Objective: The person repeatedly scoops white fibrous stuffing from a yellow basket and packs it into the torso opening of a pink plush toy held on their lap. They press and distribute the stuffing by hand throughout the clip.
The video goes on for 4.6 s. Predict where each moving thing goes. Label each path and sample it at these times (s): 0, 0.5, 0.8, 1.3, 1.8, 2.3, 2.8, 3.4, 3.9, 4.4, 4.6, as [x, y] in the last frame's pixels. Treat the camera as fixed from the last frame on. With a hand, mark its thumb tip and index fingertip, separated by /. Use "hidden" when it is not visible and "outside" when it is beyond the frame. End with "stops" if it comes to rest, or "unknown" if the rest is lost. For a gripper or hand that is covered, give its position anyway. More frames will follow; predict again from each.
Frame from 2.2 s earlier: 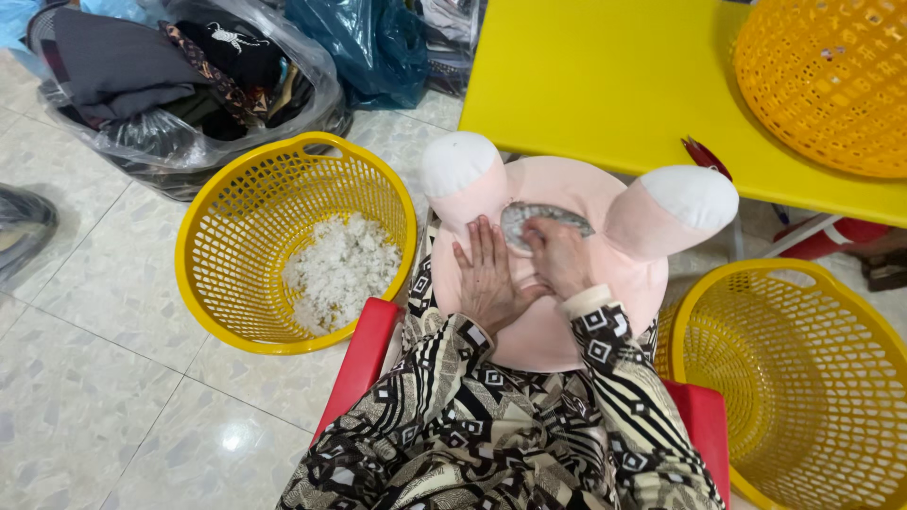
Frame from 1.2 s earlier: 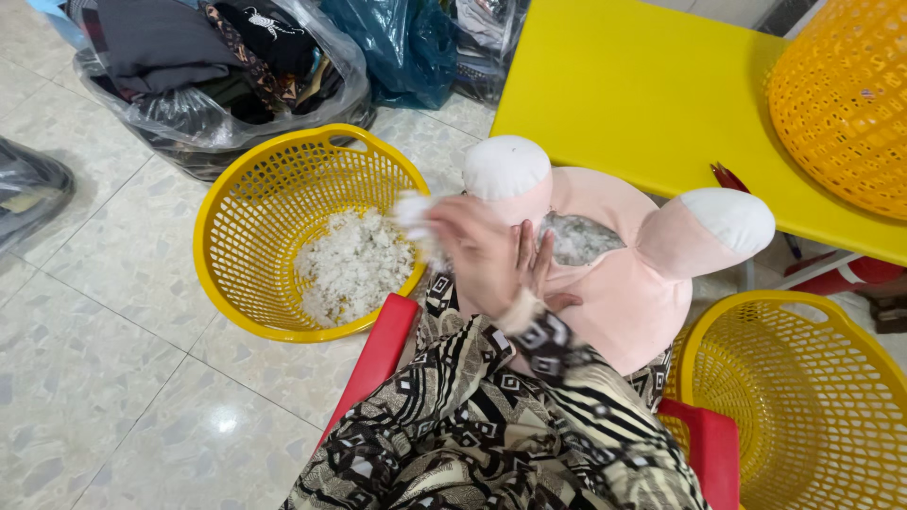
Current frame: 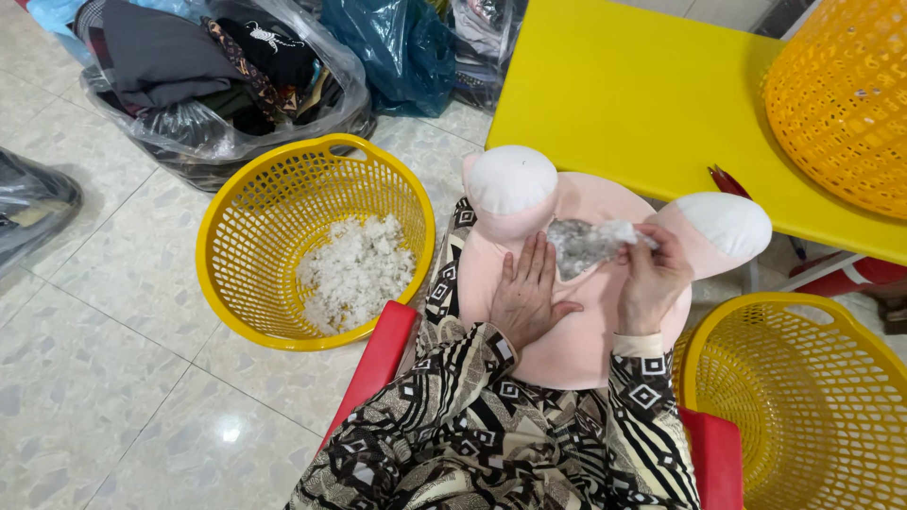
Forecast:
pink plush toy: [578, 278] [584, 276] [581, 278] [585, 285] [592, 290] [593, 291] [597, 291] [601, 291] [585, 282] stops
white stuffing tuft: [616, 235] [431, 244] hidden hidden hidden hidden hidden hidden hidden hidden hidden
white stuffing tuft: hidden hidden hidden hidden hidden [600, 272] [555, 220] hidden hidden hidden hidden
white stuffing tuft: hidden hidden hidden hidden hidden hidden hidden hidden hidden [587, 251] [590, 273]
left hand: [583, 307]/[546, 246] [588, 308]/[544, 241] [579, 303]/[545, 241] [581, 301]/[585, 260] [599, 300]/[600, 280] [580, 261]/[592, 251] [520, 197]/[525, 188] [437, 238]/[424, 219] [589, 302]/[555, 236] [590, 303]/[560, 238] [592, 301]/[570, 239]
right hand: [634, 237]/[636, 225] [462, 243]/[447, 226] [496, 247]/[506, 208] [604, 290]/[639, 271] [621, 309]/[662, 286] [579, 302]/[644, 284] [595, 301]/[643, 279] [614, 298]/[646, 272] [593, 269]/[605, 238] [601, 265]/[595, 255] [595, 279]/[589, 266]

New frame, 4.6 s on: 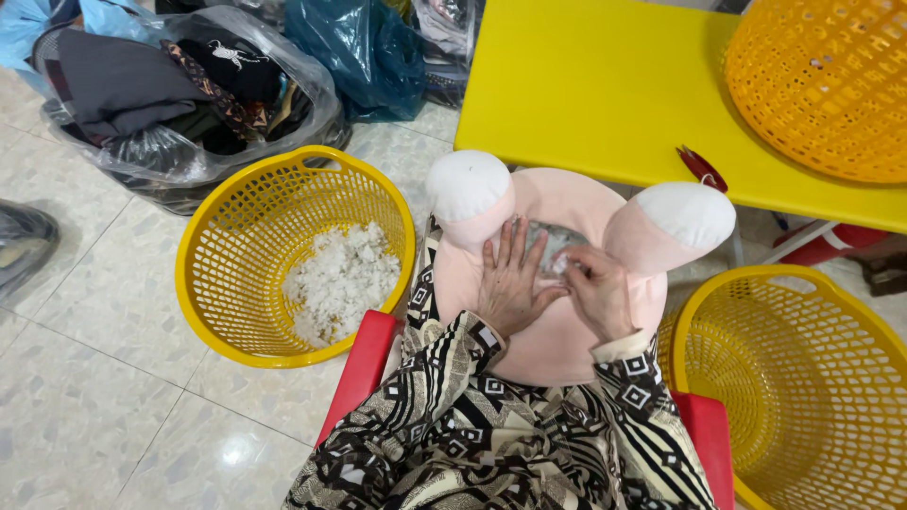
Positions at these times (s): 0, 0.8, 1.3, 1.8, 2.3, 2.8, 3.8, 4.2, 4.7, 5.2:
white stuffing tuft: [561, 262] [446, 247] hidden hidden hidden hidden hidden hidden hidden hidden
white stuffing tuft: hidden hidden hidden [532, 239] [594, 223] hidden hidden hidden hidden hidden
white stuffing tuft: hidden hidden hidden hidden hidden hidden [557, 255] [565, 250] [543, 263] [573, 274]
left hand: [566, 290]/[539, 231] [558, 276]/[547, 241] [549, 272]/[498, 221] [547, 273]/[500, 224] [551, 282]/[499, 226] [544, 269]/[499, 225] [555, 288]/[517, 238] [556, 288]/[524, 242] [551, 282]/[529, 243] [536, 283]/[538, 279]
right hand: [567, 268]/[560, 256] [457, 252]/[444, 233] [533, 238]/[526, 220] [541, 242]/[538, 232] [619, 232]/[620, 226] [441, 255]/[433, 226] [574, 265]/[569, 253] [590, 265]/[578, 247] [546, 274]/[545, 253] [590, 274]/[581, 262]

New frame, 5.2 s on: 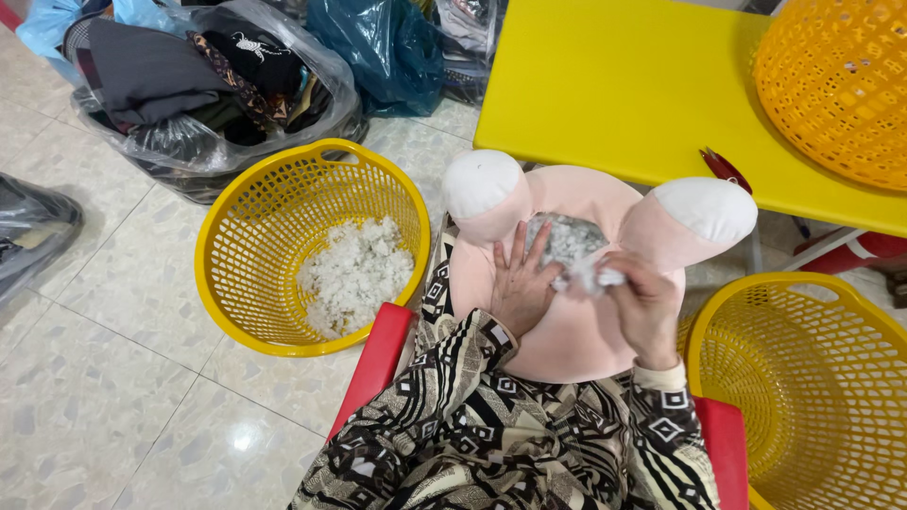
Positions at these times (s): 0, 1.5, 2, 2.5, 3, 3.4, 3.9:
white stuffing tuft: hidden [557, 254] [567, 259] [563, 232] [344, 230] hidden hidden
left hand: [552, 283]/[554, 279] [565, 281]/[539, 232] [554, 279]/[546, 268] [564, 277]/[551, 254] [558, 266]/[540, 230] [572, 263]/[568, 236] [530, 259]/[534, 255]
right hand: [609, 276]/[601, 263] [561, 260]/[557, 243] [578, 268]/[576, 255] [588, 241]/[585, 220] [407, 262]/[393, 215] [593, 266]/[619, 248] [544, 278]/[593, 237]

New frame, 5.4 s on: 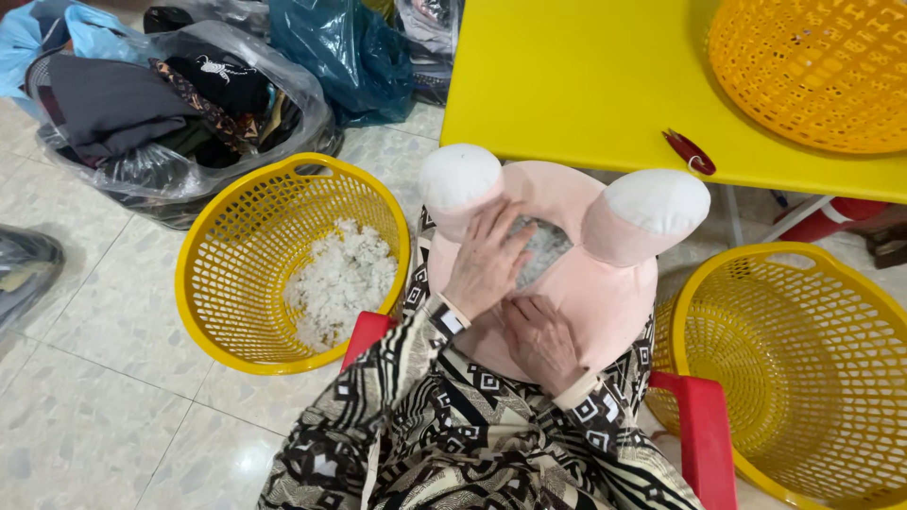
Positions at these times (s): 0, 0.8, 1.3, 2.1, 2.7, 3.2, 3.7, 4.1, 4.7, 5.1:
white stuffing tuft: hidden [527, 250] [542, 246] [523, 248] [525, 262] [474, 231] hidden hidden hidden hidden
white stuffing tuft: hidden hidden hidden hidden hidden hidden [538, 259] [557, 254] [367, 248] hidden
left hand: [528, 257]/[529, 225] [533, 304]/[494, 240] [532, 304]/[507, 236] [510, 242]/[518, 233] [509, 264]/[520, 245] [469, 227]/[471, 213] [366, 247]/[344, 221] [548, 295]/[517, 223] [542, 294]/[508, 228] [537, 287]/[483, 229]
right hand: [505, 313]/[507, 306] [529, 258]/[529, 246] [563, 244]/[562, 234] [519, 259]/[528, 244] [515, 263]/[528, 230] [512, 266]/[512, 256] [532, 256]/[535, 249] [553, 249]/[553, 239] [372, 256]/[354, 230] [522, 219]/[519, 213]

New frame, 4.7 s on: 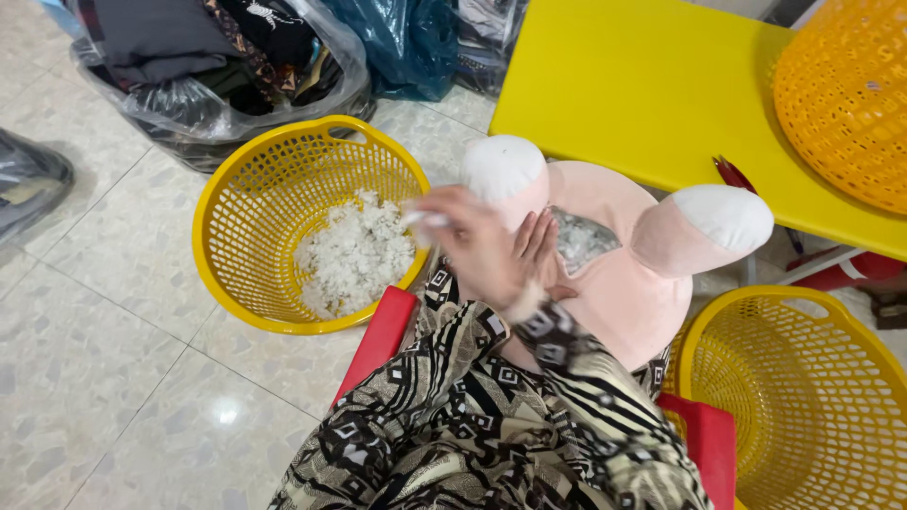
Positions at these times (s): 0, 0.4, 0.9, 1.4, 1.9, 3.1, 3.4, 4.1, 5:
white stuffing tuft: hidden hidden [573, 247] [588, 247] [575, 201] hidden hidden hidden hidden
white stuffing tuft: hidden hidden hidden hidden hidden [567, 230] [394, 206] hidden hidden
left hand: [573, 297]/[549, 225] [568, 289]/[524, 223] [573, 297]/[541, 226] [597, 273]/[575, 193] [570, 260]/[572, 218] [557, 213]/[563, 199] [394, 192]/[391, 182] [587, 304]/[550, 235] [596, 316]/[564, 236]
right hand: [425, 231]/[413, 202] [572, 219]/[569, 212] [590, 243]/[586, 237] [605, 248]/[607, 239] [596, 204]/[600, 192] [552, 277]/[617, 241] [566, 282]/[615, 248] [596, 294]/[595, 285] [607, 257]/[612, 249]

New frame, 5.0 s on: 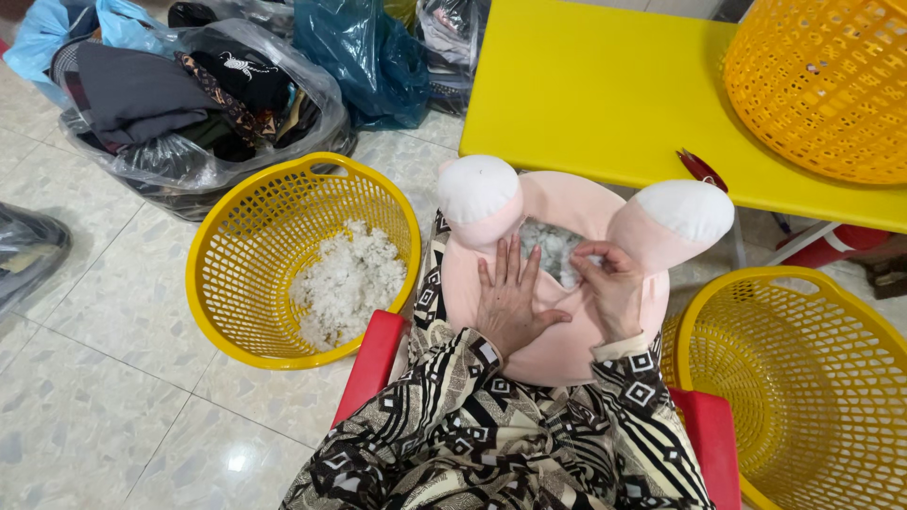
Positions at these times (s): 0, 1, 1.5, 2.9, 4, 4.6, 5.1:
white stuffing tuft: [574, 262] [361, 273] hidden hidden hidden hidden hidden
left hand: [573, 318]/[532, 244] [569, 292]/[543, 282] [566, 293]/[532, 239] [555, 261]/[553, 257] [569, 258]/[572, 209] [542, 266]/[521, 207] [527, 274]/[526, 211]
right hand: [575, 260]/[579, 251] [371, 284]/[361, 243] [542, 284]/[554, 251] [545, 305]/[583, 265] [558, 298]/[582, 264] [543, 242]/[542, 215] [523, 262]/[523, 232]

